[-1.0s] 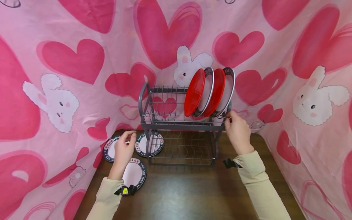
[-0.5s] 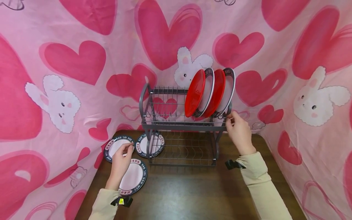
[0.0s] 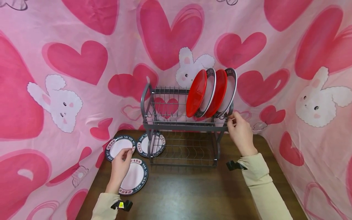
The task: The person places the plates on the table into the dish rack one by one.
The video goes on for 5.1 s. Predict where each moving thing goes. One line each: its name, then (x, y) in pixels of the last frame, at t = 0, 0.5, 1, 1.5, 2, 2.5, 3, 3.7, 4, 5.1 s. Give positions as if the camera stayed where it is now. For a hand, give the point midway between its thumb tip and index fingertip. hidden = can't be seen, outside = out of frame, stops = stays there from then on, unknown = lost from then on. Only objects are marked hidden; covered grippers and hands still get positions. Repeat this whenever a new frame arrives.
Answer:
left hand: (129, 151) (126, 155) (119, 163) (114, 170) (111, 175) (110, 179) (111, 181) (111, 179) (111, 179) (108, 173)

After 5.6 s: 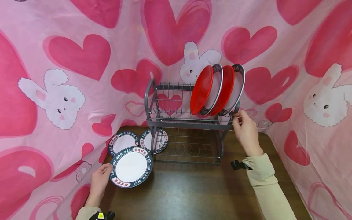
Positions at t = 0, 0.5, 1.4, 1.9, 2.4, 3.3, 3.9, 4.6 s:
white plate with dark blue lettered rim: (131, 167) (132, 165) (129, 159) (126, 156) (123, 151) (121, 146) (122, 142) (127, 142)
left hand: (109, 166) (109, 164) (104, 158) (101, 154) (97, 150) (92, 144) (93, 141) (98, 139)

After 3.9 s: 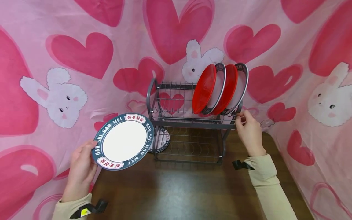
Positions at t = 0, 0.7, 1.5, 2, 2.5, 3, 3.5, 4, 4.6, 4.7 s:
white plate with dark blue lettered rim: (124, 141) (129, 141) (138, 139) (145, 140) (155, 139) (161, 137) (163, 136) (166, 135) (173, 132) (173, 132)
left hand: (95, 140) (100, 138) (110, 135) (118, 134) (126, 134) (133, 132) (136, 132) (140, 133) (141, 128) (141, 128)
right hand: (240, 116) (245, 116) (220, 121) (204, 124) (189, 126) (185, 127) (187, 126) (189, 123) (196, 119) (196, 119)

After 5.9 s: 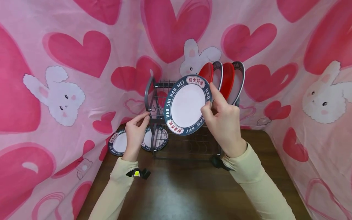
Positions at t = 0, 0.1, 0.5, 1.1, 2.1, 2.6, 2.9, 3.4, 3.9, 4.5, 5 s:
white plate with dark blue lettered rim: hidden (189, 101) (190, 89) (192, 78) (189, 83) (189, 87) stops

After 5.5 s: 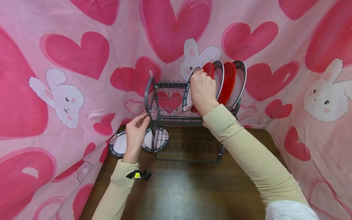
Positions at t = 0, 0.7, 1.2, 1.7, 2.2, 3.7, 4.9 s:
left hand: (147, 115) (147, 115) (147, 115) (147, 115) (147, 115) (147, 115) (141, 123)
right hand: (197, 75) (196, 76) (196, 77) (204, 91) (219, 101) (239, 114) (238, 115)

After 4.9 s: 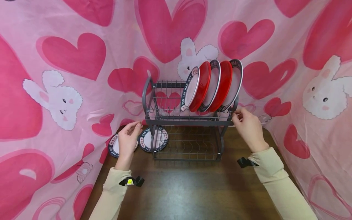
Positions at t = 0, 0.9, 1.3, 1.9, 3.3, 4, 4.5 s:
left hand: (139, 123) (130, 133) (127, 137) (121, 144) (113, 157) stops

